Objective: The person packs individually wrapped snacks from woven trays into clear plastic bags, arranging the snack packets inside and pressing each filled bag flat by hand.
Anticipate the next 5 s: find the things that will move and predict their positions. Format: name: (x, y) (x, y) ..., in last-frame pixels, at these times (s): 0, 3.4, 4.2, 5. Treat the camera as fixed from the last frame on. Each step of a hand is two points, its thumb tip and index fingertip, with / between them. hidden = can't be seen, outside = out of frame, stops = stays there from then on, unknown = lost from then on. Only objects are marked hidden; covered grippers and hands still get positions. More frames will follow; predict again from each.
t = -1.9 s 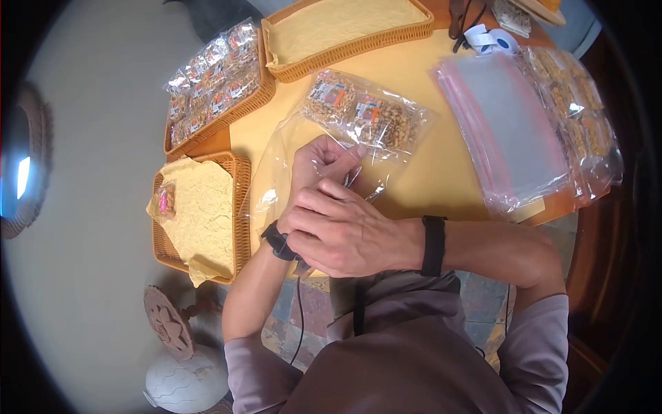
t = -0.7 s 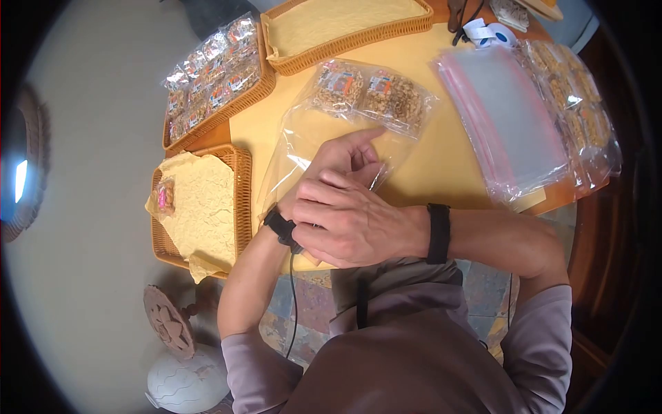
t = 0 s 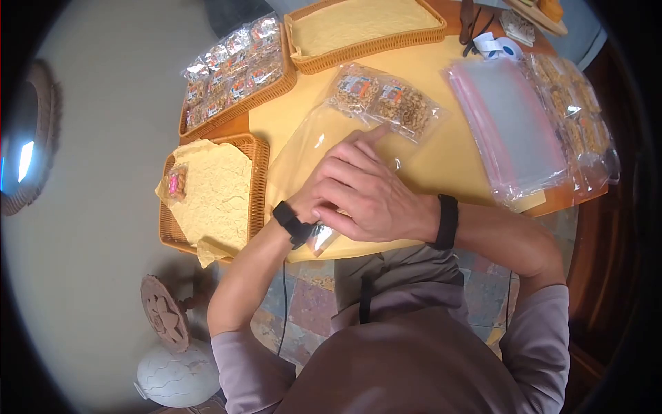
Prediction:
clear plastic bag with pink strip: (333, 145) (355, 158) stops

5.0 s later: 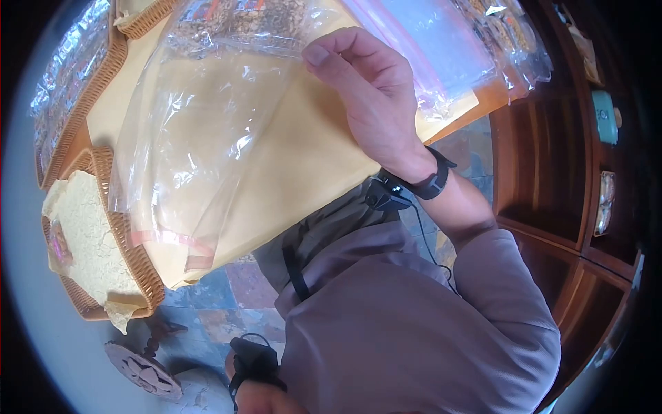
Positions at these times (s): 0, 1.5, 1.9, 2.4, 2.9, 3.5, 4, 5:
left hand: outside outside (258, 408)/outside (250, 399)/outside (246, 393)/(216, 413) (241, 387)/(209, 402) (236, 382)/(205, 394) (228, 368)/(197, 374)

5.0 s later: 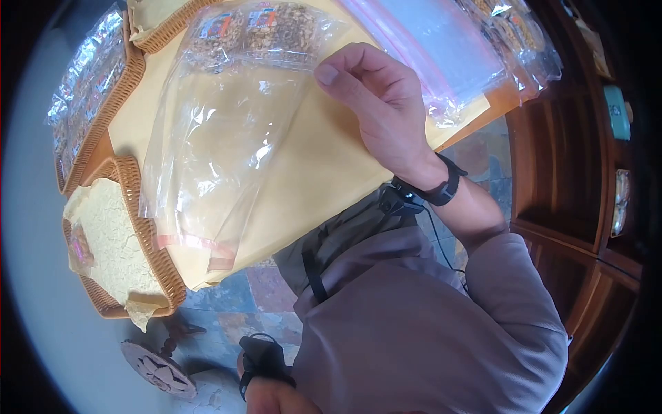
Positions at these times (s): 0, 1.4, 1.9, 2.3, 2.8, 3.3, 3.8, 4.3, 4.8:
clear plastic bag with pink strip: (228, 127) (228, 127) (228, 127) (228, 127) (228, 127) (228, 127) (233, 134) (249, 132) (241, 130)
left hand: (243, 363)/(213, 368) (234, 348)/(207, 347) (231, 351)/(204, 348) (220, 318)/(204, 328) (218, 324)/(210, 335) (196, 301)/(179, 293) (283, 245)/(195, 191) (77, 196)/(85, 199) (108, 71)/(103, 97)

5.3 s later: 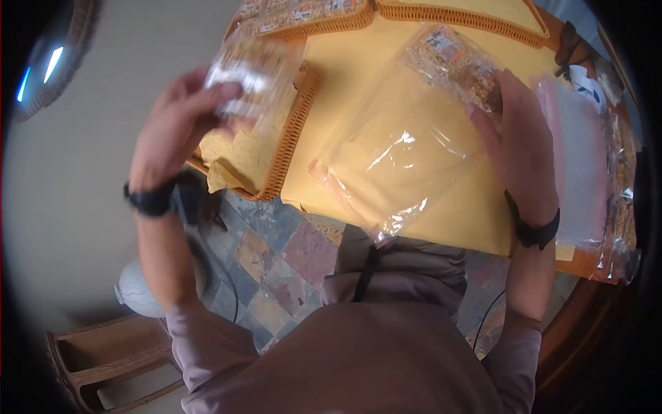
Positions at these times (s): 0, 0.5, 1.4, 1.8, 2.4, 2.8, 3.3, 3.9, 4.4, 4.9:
clear plastic bag with pink strip: (405, 135) (406, 130) (402, 120) (402, 121) (403, 115) (404, 114) (400, 113) (392, 122) (388, 126) (394, 121)
wrapped nut snack packet: (253, 78) (313, 178) (410, 127) (413, 133) (400, 89) (405, 84) (396, 88) stops
left hand: (238, 85)/(247, 73) (315, 199)/(302, 151) (394, 159)/(387, 128) (411, 180)/(421, 127) (410, 131)/(411, 84) (405, 134)/(399, 90) (380, 160)/(357, 96) (367, 242)/(383, 179) (270, 124)/(266, 111) outside

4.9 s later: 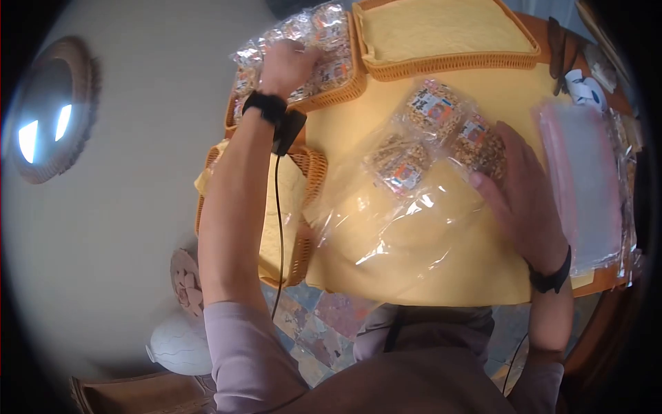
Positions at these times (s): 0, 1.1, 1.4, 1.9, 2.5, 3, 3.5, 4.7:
clear plastic bag with pink strip: (403, 191) (393, 204) (393, 206) (401, 198) (404, 204) (405, 201) (405, 201) (415, 198)
wrapped nut snack packet: (308, 64) (238, 149) (292, 275) (375, 242) (432, 216) (438, 204) (448, 202) (450, 204)
left hand: (323, 51)/(304, 64) (202, 175)/(207, 171) (244, 262)/(244, 258) (336, 243)/(337, 229) (395, 245)/(399, 210) (394, 239)/(399, 194) (412, 258)/(423, 205) outside
right hand: (482, 176)/(503, 127) (479, 179)/(500, 130) (479, 175)/(502, 129) (482, 177)/(505, 130) (481, 180)/(493, 139) (481, 180)/(501, 134) (482, 178)/(500, 135) (507, 160)/(540, 118)

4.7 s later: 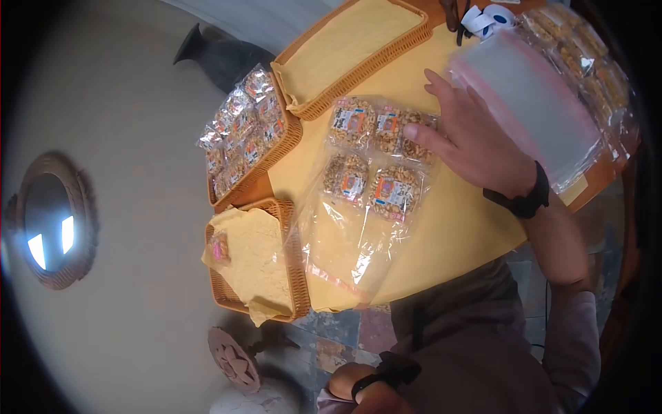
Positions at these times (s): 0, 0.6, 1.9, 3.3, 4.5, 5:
left hand: outside (298, 395)/(274, 404) (290, 361)/(275, 368) (294, 331)/(285, 343) (269, 329)/(267, 348) (274, 306)/(265, 325)
right hand: (413, 129)/(436, 74) (408, 127)/(436, 78) (408, 126)/(435, 80) (409, 126)/(435, 82) (412, 120)/(426, 84) (420, 110)/(427, 81)

